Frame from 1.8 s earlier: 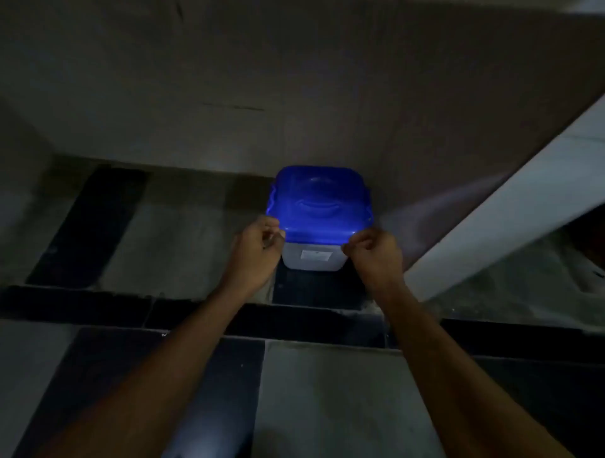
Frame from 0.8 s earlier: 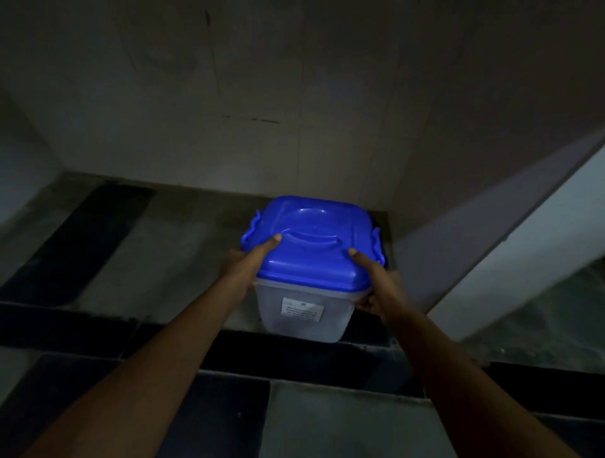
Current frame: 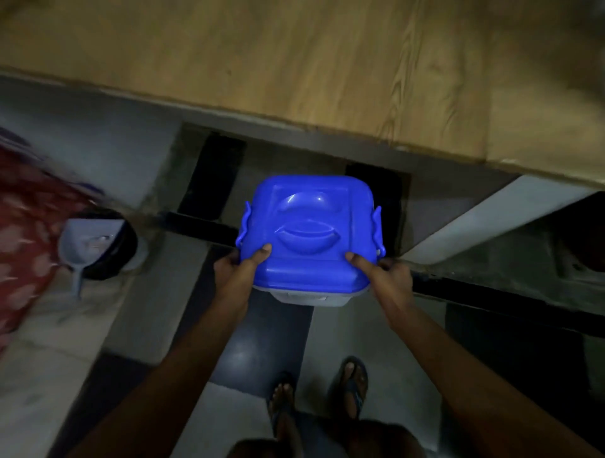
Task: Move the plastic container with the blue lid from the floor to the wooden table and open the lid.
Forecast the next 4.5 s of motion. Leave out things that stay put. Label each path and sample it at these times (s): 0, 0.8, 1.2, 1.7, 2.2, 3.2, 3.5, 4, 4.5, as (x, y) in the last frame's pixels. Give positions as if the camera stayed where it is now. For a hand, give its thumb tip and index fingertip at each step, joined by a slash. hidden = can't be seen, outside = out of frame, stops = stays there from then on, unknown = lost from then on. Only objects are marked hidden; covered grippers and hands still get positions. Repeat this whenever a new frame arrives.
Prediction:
translucent plastic container: (310, 279) hidden outside outside outside outside outside outside outside
blue plastic lid: (310, 232) outside outside outside outside outside outside outside outside

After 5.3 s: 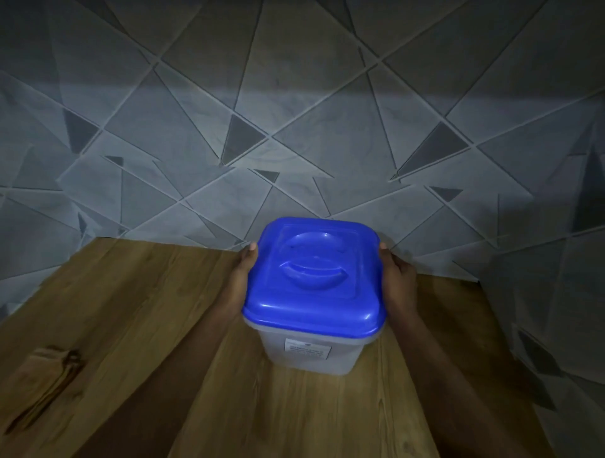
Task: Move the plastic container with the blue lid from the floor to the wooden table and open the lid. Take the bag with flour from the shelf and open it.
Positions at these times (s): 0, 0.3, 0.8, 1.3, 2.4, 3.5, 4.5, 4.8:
blue plastic lid: (315, 274) (329, 253) (465, 263) (497, 318) (449, 341) outside hidden hidden
left hand: (256, 243)/(271, 251) (269, 217)/(274, 220) (397, 239)/(374, 226) (463, 322)/(426, 284) (403, 372)/(398, 356) outside outside outside
right hand: (383, 244)/(372, 255) (401, 236)/(388, 246) (519, 273)/(512, 275) (514, 352)/(528, 342) (459, 383)/(461, 390) (98, 234)/(98, 225) outside outside

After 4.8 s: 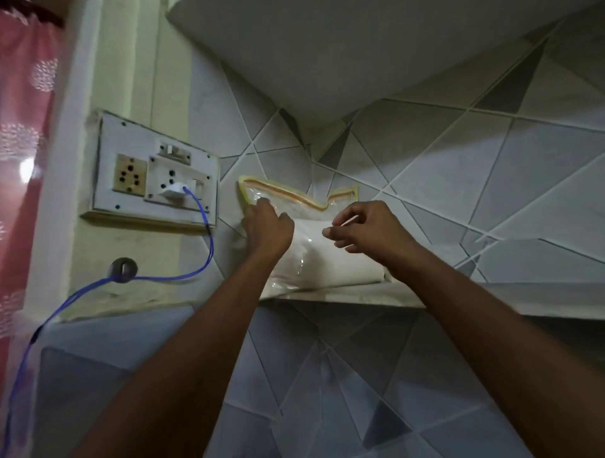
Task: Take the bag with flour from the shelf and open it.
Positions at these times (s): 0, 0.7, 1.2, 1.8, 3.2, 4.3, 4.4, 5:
clear zippered flour bag: (312, 241) (319, 238) (306, 231) (279, 219) hidden outside outside outside
left hand: (284, 213)/(267, 202) (272, 176)/(269, 180) (233, 147)/(247, 155) (125, 80)/(147, 101) outside outside outside outside
right hand: (323, 231)/(335, 228) (347, 208)/(346, 187) (365, 178)/(362, 169) (371, 125)/(366, 124) outside outside outside outside

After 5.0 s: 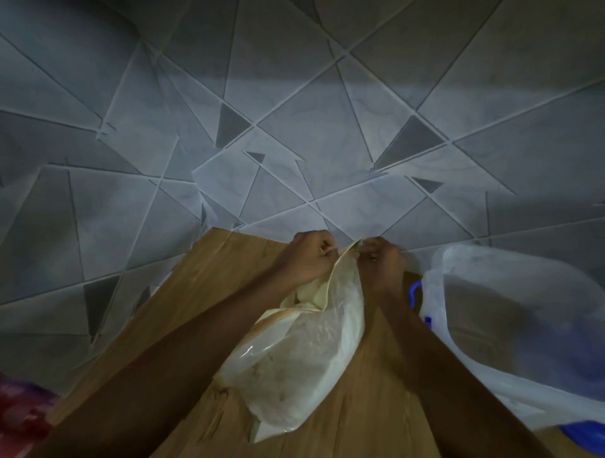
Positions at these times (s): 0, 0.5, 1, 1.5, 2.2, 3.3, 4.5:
clear zippered flour bag: (298, 349) (299, 336) (299, 337) (287, 348) (284, 355) (278, 356) (274, 354)
left hand: (338, 252)/(334, 252) (346, 240)/(347, 245) (343, 234)/(340, 237) (331, 273)/(326, 265) (308, 293)/(304, 296) (268, 331)/(252, 338) (208, 350)/(221, 347)
right hand: (363, 259)/(358, 254) (354, 252)/(350, 248) (349, 287)/(335, 270) (337, 306)/(328, 293) (300, 329)/(289, 322) (281, 340)/(275, 340) (293, 306)/(286, 303)

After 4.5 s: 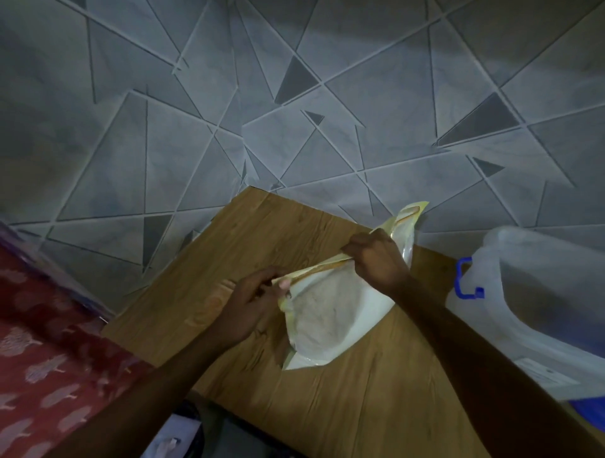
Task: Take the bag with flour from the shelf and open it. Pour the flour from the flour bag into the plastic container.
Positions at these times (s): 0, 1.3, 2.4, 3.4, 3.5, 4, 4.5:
clear zippered flour bag: (340, 297) (390, 170) (519, 160) (540, 158) (540, 160) stops
left hand: (289, 281)/(295, 283) (264, 114)/(283, 115) (401, 12)/(393, 25) outside outside outside outside
right hand: (357, 260)/(346, 257) (476, 117)/(470, 130) outside outside outside outside outside

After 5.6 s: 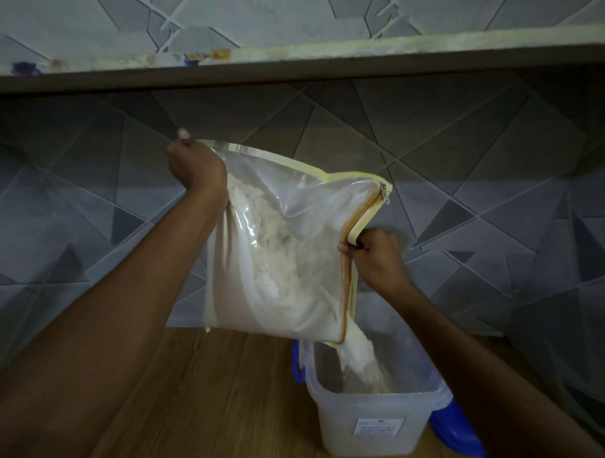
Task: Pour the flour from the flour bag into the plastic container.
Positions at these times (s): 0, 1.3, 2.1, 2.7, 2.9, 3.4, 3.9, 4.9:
clear zippered flour bag: (285, 246) (290, 242) (298, 238) (305, 237) (310, 235) (313, 242) (312, 244) (312, 247)
left hand: (176, 131)/(182, 142) (189, 119)/(198, 131) (212, 109)/(214, 118) (223, 108)/(223, 117) (229, 110)/(229, 118) (231, 110)/(233, 121) (227, 98)/(231, 111) (215, 107)/(220, 120)
right hand: (341, 243)/(346, 252) (344, 243)/(353, 253) (355, 244)/(359, 240) (357, 251)/(359, 247) (359, 249)/(360, 247) (365, 249)/(367, 243) (366, 254)/(366, 242) (378, 259)/(376, 254)

